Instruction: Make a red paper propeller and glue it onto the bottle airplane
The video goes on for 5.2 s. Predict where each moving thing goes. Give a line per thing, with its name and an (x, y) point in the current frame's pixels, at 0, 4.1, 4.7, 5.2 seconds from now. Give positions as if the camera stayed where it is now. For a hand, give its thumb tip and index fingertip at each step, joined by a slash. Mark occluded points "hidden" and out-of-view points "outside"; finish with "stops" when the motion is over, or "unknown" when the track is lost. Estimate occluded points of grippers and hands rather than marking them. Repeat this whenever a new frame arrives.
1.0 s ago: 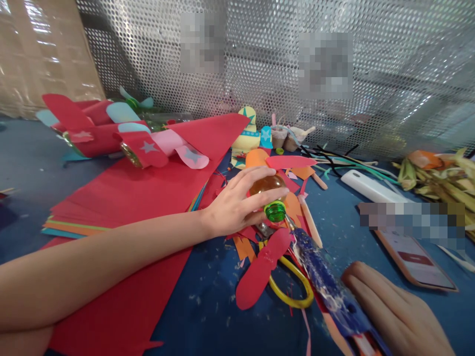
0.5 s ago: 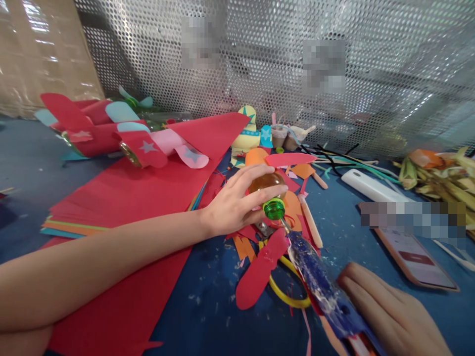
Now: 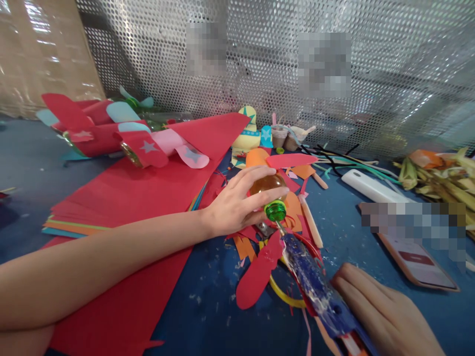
blue hot glue gun: (315, 285) (370, 279) (329, 235) (321, 221)
right hand: (334, 318)/(321, 295) (363, 293)/(349, 273) (327, 245)/(340, 232) (282, 257)/(273, 250)

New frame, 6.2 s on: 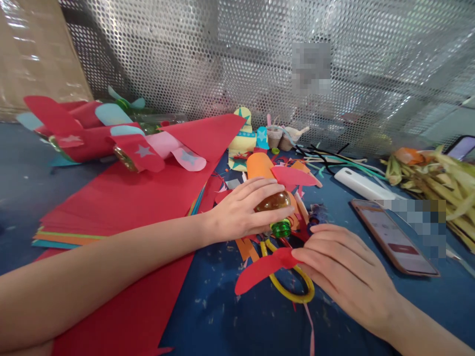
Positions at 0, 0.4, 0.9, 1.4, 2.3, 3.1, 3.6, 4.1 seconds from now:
red paper propeller: (276, 261) (278, 239) (277, 239) (278, 238) (280, 238) (279, 238) (280, 232) (285, 226)
orange bottle airplane with red wings: (265, 178) (265, 177) (266, 177) (266, 177) (265, 179) (267, 179) (269, 179) (277, 177)
left hand: (273, 223)/(290, 211) (272, 221)/(291, 215) (273, 222)/(292, 217) (271, 218)/(291, 215) (275, 224)/(292, 217) (270, 216)/(292, 215) (269, 231)/(288, 215) (273, 297)/(296, 220)
right hand: (304, 261)/(295, 258) (298, 246)/(299, 250) (292, 241)/(299, 250) (292, 234)/(304, 246) (279, 241)/(295, 236) (286, 240)/(289, 234) (288, 237)/(284, 231) (290, 233)/(293, 228)

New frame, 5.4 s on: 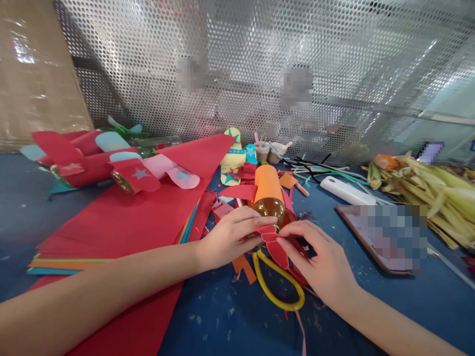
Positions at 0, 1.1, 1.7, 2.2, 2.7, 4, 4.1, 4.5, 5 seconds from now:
red paper propeller: (270, 237) (270, 235) (274, 237) (275, 241) (274, 250) (343, 208) (341, 196) (353, 153) (379, 171)
orange bottle airplane with red wings: (268, 190) (271, 191) (273, 191) (267, 184) (260, 185) (271, 199) (271, 196) (279, 183) (301, 195)
left hand: (266, 235)/(277, 221) (267, 236)/(272, 217) (270, 236)/(275, 223) (272, 247)/(280, 231) (273, 266)/(288, 237) (246, 187)/(245, 174) (246, 184)/(246, 176) (255, 193)/(247, 179) (268, 220)/(254, 178)
right hand: (285, 237)/(282, 240) (279, 242)/(281, 231) (276, 238)/(284, 234) (281, 241)/(284, 239) (283, 237)/(288, 234) (332, 196)/(321, 200) (357, 177)/(332, 191) (337, 187)/(301, 193) (340, 192)/(314, 190)

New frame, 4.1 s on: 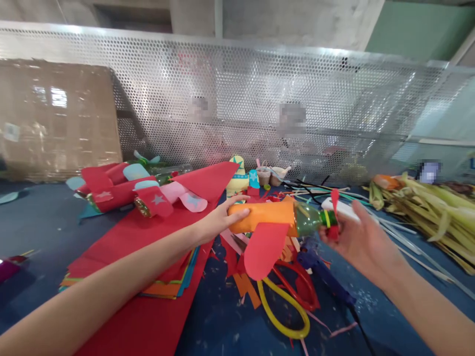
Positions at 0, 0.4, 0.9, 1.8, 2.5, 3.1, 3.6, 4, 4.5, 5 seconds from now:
red paper propeller: (335, 218) (338, 180) (360, 196) (310, 152) (344, 162) (296, 164) (280, 168) (257, 173) (252, 180) (272, 189)
orange bottle airplane with red wings: (272, 218) (279, 206) (298, 217) (278, 201) (300, 228) (285, 233) (276, 234) (261, 219) (245, 210) (252, 213)
left hand: (250, 207)/(250, 199) (258, 216)/(250, 202) (269, 240)/(256, 202) (271, 243)/(267, 221) (285, 281)/(272, 230) (280, 253)/(281, 234) (279, 246)/(276, 234) (264, 221)/(264, 219) (244, 204)/(247, 211) (248, 208)/(246, 207)
right hand: (346, 200)/(327, 213) (330, 209)/(300, 215) (332, 214)/(312, 212) (349, 202)/(302, 209) (299, 252)/(283, 229) (292, 252)/(280, 241) (286, 259)/(274, 235) (281, 272)/(277, 236) (278, 285)/(268, 260) (277, 290)/(265, 270)

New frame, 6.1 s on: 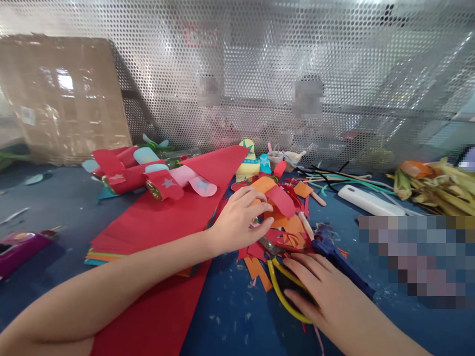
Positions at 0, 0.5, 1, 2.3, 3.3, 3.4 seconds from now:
red paper sheet: (215, 171) (215, 171) (215, 171) (257, 227) (257, 277) (257, 277)
left hand: (270, 217)/(271, 213) (226, 172)/(227, 179) (203, 231)/(198, 217) (249, 282)/(260, 262) outside/(272, 344) outside/(272, 347)
right hand: (290, 287)/(282, 262) (305, 281)/(288, 268) (305, 293)/(285, 286) (305, 283)/(300, 263) unknown

